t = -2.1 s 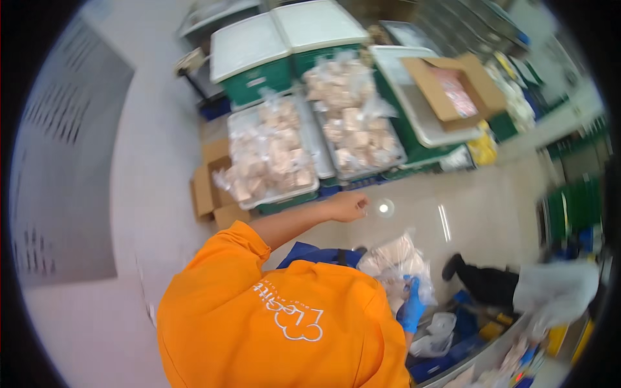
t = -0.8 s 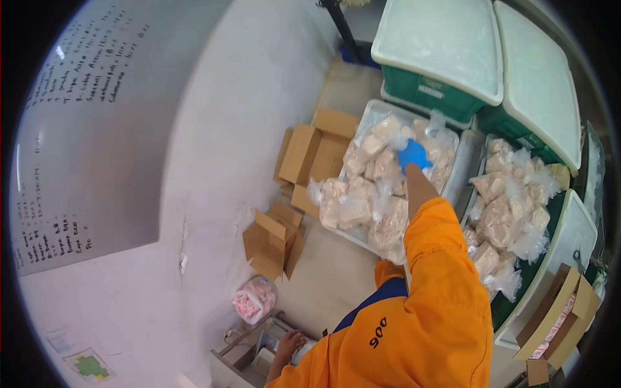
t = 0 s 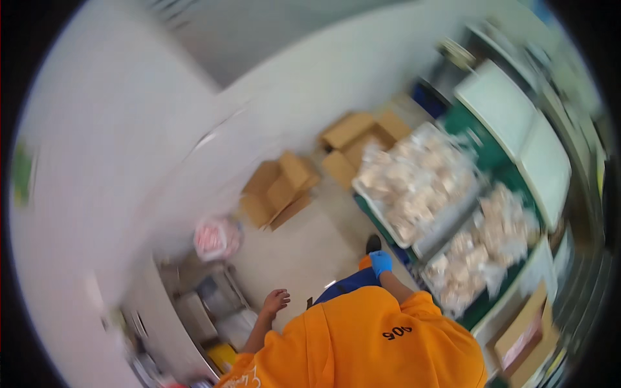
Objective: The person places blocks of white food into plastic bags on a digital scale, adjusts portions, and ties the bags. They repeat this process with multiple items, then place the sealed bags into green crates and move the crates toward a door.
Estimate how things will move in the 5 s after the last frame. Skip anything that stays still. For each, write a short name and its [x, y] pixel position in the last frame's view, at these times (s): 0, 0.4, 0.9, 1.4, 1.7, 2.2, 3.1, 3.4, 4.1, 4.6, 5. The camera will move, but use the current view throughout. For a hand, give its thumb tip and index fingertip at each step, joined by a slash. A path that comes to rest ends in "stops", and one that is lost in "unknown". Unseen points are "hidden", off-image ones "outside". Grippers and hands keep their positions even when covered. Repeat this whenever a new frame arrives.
left hand: [286, 292]/[287, 291] [294, 345]/[296, 344] [264, 377]/[263, 374] outside outside outside outside outside outside outside outside
right hand: [373, 253]/[373, 256] [349, 237]/[351, 236] [211, 256]/[214, 254] [193, 338]/[191, 337] [210, 354]/[211, 351] outside/[199, 384] outside outside outside outside outside

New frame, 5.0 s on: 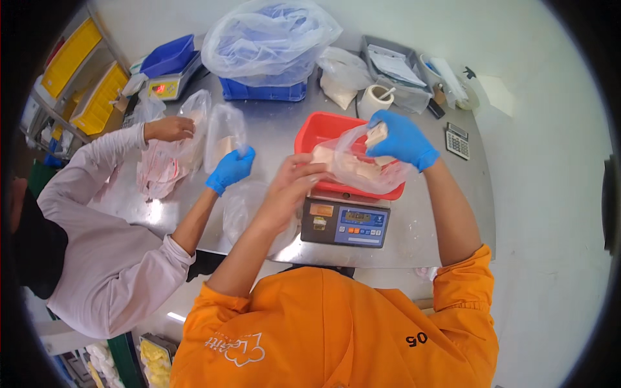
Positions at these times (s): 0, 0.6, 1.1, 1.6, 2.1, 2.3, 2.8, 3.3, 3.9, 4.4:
open clear bag of food crumbs: [248, 211] [248, 211] [266, 221] stops
broken chunk of pale food: [376, 135] [254, 228] [257, 225] [268, 223] stops
left hand: [311, 177]/[314, 160] [248, 253]/[241, 232] [260, 257]/[240, 219] [250, 251]/[237, 221] [257, 241]/[244, 215] [252, 248]/[238, 223] [257, 249]/[244, 220] [255, 247]/[243, 223] [249, 251]/[240, 228] [243, 254]/[232, 235]
right hand: [373, 152]/[374, 128] [253, 243]/[250, 228] [258, 237]/[257, 216] [360, 158]/[359, 155] [355, 155]/[353, 148] [373, 148]/[367, 147] [265, 229]/[256, 216] [259, 236]/[256, 226] [365, 163]/[362, 161] [389, 135]/[381, 131]

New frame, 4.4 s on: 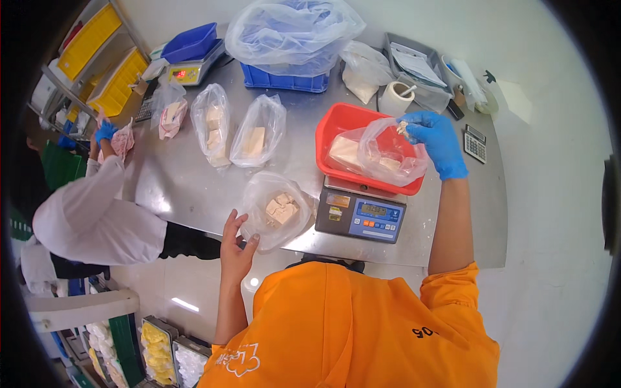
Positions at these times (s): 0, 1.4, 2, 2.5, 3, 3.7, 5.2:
clear bag of pale food blocks with handwritten label: [378, 152] [382, 148] [396, 144] [425, 182] [454, 233] [539, 227] [467, 250]
left hand: [256, 238]/[246, 218] [349, 122]/[345, 110] [339, 56]/[336, 42] [432, 164]/[431, 119] [485, 196]/[490, 202] [518, 192]/[519, 187] [458, 238]/[458, 238]
right hand: [410, 127]/[403, 123] [423, 144]/[431, 139] [399, 95]/[407, 80] [296, 90]/[281, 78] [498, 98]/[510, 101] [479, 249]/[470, 237] [479, 226]/[478, 223]

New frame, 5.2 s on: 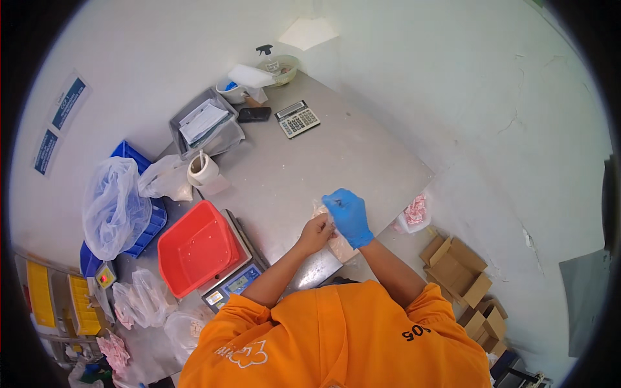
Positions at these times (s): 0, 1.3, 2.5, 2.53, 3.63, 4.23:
clear bag of pale food blocks with handwritten label: [337, 238] [368, 170] [371, 183] stops
open clear bag of food crumbs: [186, 332] [186, 332] [186, 332] [186, 332] [207, 319] [214, 321]
clear bag with a pale food block: [154, 296] [152, 293] [201, 240] stops
broken chunk of pale food: [195, 327] [195, 327] [195, 327] [195, 327] [196, 332] [139, 286]
left hand: [335, 223]/[339, 221] [155, 302]/[158, 302] [164, 317]/[151, 308] [168, 323]/[154, 316] [185, 342]/[171, 331] [161, 311]/[147, 305]
right hand: [331, 202]/[330, 198] [364, 175]/[384, 159] [201, 297]/[189, 288] [198, 310]/[185, 301] [201, 332]/[189, 330] [158, 296]/[135, 283]

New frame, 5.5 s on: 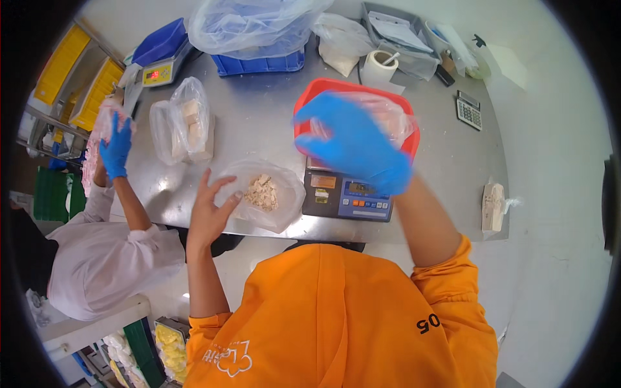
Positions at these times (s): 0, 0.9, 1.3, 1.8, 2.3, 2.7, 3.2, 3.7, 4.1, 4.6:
open clear bag of food crumbs: [262, 194] [262, 194] [279, 198] [270, 200] [249, 203] [371, 177] [423, 140] [436, 150] [446, 195] [392, 218]
left hand: [233, 194]/[226, 170] [211, 195]/[201, 185] [248, 205]/[251, 200] [230, 211]/[227, 202] [199, 212]/[190, 197] [292, 211]/[323, 167] [420, 185]/[429, 172] [438, 194]/[441, 170] [414, 218]/[414, 180] [381, 223]/[390, 190]
right hand: [308, 146]/[306, 129] [258, 190]/[240, 171] [279, 183]/[268, 179] [289, 174]/[287, 164] [291, 208]/[289, 197] [430, 153]/[422, 122] [405, 85]/[400, 68] [440, 96]/[431, 81] [491, 228]/[500, 215] [444, 255]/[449, 243]

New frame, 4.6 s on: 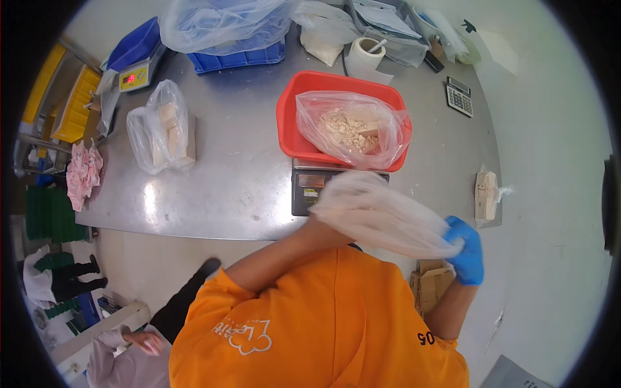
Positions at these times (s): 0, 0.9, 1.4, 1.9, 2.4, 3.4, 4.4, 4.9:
open clear bag of food crumbs: [383, 215] [254, 215] [265, 229] [272, 218] [271, 216] [282, 224] stops
clear bag with a pale food block: [351, 128] [351, 128] [351, 128] [351, 128] [351, 128] [349, 121] [525, 220] [463, 225]
left hand: [373, 226]/[380, 192] [246, 237]/[217, 195] [237, 233]/[237, 224] [255, 239]/[237, 197] [251, 231]/[239, 194] [320, 122]/[300, 114] [601, 192]/[592, 191] [510, 237]/[508, 244]
right hand: [438, 254]/[444, 241] [334, 132]/[336, 132] [342, 113]/[335, 110] [255, 218]/[253, 215] [260, 216]/[260, 213] [381, 105]/[390, 93] [575, 211]/[584, 199] [563, 148]/[561, 152]

